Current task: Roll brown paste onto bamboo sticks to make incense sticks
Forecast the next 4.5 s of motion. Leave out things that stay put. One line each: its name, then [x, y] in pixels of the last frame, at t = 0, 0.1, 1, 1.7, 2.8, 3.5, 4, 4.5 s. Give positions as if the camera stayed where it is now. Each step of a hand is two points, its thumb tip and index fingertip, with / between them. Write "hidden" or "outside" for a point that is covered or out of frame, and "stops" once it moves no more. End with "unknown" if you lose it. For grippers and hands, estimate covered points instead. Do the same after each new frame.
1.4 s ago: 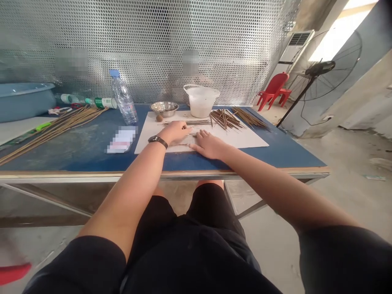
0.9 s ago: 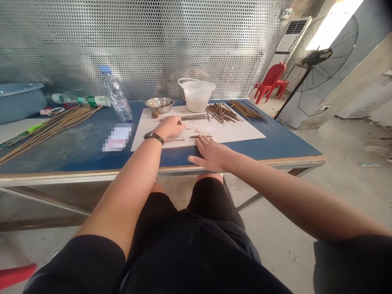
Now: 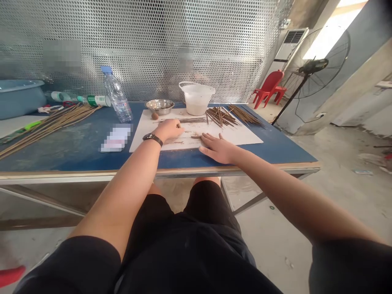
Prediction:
bamboo stick coated with brown paste: [197, 137] [197, 135] [191, 128] [189, 142] hidden [183, 142] [193, 136] [200, 135]
left hand: [183, 132]/[178, 132] [184, 132]/[179, 132] [183, 132]/[180, 133] [179, 129]/[177, 130] [176, 129]/[176, 130] [177, 128]/[175, 129] [183, 137]/[182, 134] [191, 141]/[186, 140]
right hand: [197, 147]/[198, 137] [195, 140]/[196, 133] [183, 131]/[188, 124] [186, 141]/[187, 134] [176, 128]/[181, 124] [179, 141]/[181, 135] [195, 117]/[198, 123] [206, 116]/[208, 126]

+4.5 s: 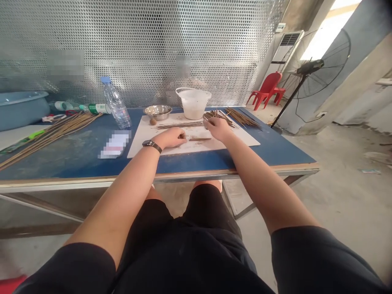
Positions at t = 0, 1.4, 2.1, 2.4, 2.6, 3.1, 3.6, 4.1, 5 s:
bamboo stick coated with brown paste: [197, 139] [196, 146] [198, 144] [196, 142] [194, 140] [195, 144] [194, 144] [192, 141] [188, 143]
left hand: [189, 145]/[183, 143] [166, 139]/[161, 139] stops
right hand: [202, 119]/[205, 130] [196, 162]/[198, 142] [195, 154]/[202, 140] [193, 150]/[199, 139] [188, 143]/[198, 134] [190, 155]/[200, 141] [190, 157]/[196, 143] [183, 147]/[193, 135] [176, 156]/[186, 140]

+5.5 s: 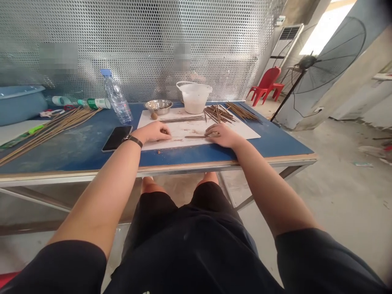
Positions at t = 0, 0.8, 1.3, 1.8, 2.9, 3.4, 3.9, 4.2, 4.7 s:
bamboo stick coated with brown paste: [195, 136] [192, 134] [192, 134] [192, 134] [188, 135] [190, 141] [187, 136] [188, 140] [186, 136]
left hand: [171, 141]/[169, 140] [171, 136]/[167, 136] [168, 139]/[167, 138] [169, 140]/[169, 138] [167, 129]/[160, 132] [167, 129]/[159, 131] [166, 127]/[157, 129] stops
right hand: [206, 138]/[203, 138] [211, 130]/[209, 132] [197, 122]/[200, 124] unknown

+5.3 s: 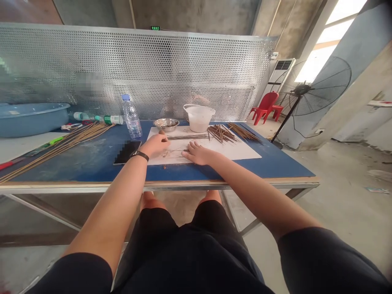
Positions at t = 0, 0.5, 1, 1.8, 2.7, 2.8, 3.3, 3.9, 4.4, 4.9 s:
bamboo stick coated with brown paste: [189, 150] [191, 155] [195, 152] [203, 156] [201, 154] [200, 153] [201, 158] [199, 156] stops
left hand: [170, 144]/[164, 146] [172, 146]/[167, 147] [180, 154]/[176, 155] [174, 140]/[170, 143] [170, 139]/[159, 143] [169, 141]/[159, 143] [168, 141]/[163, 145] [169, 139]/[159, 142] [170, 141]/[162, 143] [170, 142]/[163, 144]
right hand: [179, 154]/[185, 146] [181, 169]/[187, 154] [203, 137]/[204, 143] [200, 166]/[205, 154] [195, 163]/[201, 151] [193, 157]/[200, 149] [198, 168]/[202, 155] [191, 167]/[197, 153] [191, 161]/[199, 149] [192, 172]/[197, 154]

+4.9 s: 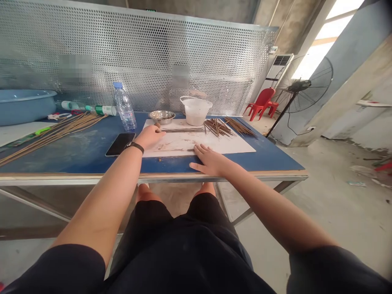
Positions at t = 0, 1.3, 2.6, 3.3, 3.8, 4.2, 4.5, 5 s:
left hand: [166, 135]/[158, 137] [166, 136]/[159, 138] [166, 137]/[158, 139] [167, 138]/[158, 139] [171, 148]/[168, 147] [173, 147]/[170, 146] [174, 146]/[170, 147] [178, 139]/[175, 140]
right hand: [188, 164]/[193, 147] [177, 148]/[187, 139] [173, 159]/[182, 147] [170, 163]/[179, 150] [202, 128]/[201, 136] [209, 129]/[210, 136] [210, 130]/[211, 136] [205, 132]/[206, 142]

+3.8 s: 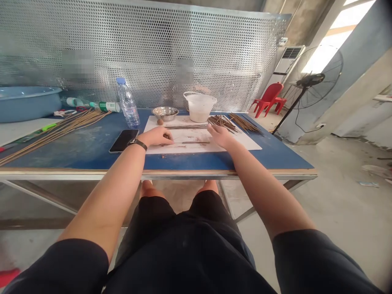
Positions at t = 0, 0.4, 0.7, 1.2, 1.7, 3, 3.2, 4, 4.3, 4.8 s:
bamboo stick coated with brown paste: [195, 143] [195, 143] [195, 143] [203, 144] [199, 148] [199, 147] [198, 145] [199, 145] [197, 144] [195, 143]
left hand: [174, 146]/[171, 145] [176, 144]/[173, 143] [177, 143]/[173, 144] [181, 136]/[178, 137] [173, 130]/[169, 132] [171, 133]/[168, 134] stops
right hand: [205, 125]/[205, 134] [213, 126]/[214, 134] [214, 127]/[215, 133] [208, 128]/[209, 139] [204, 157]/[207, 147] [193, 158]/[201, 145] [190, 153]/[199, 142] [180, 148]/[191, 139] [181, 153]/[190, 140] [176, 145]/[186, 138]

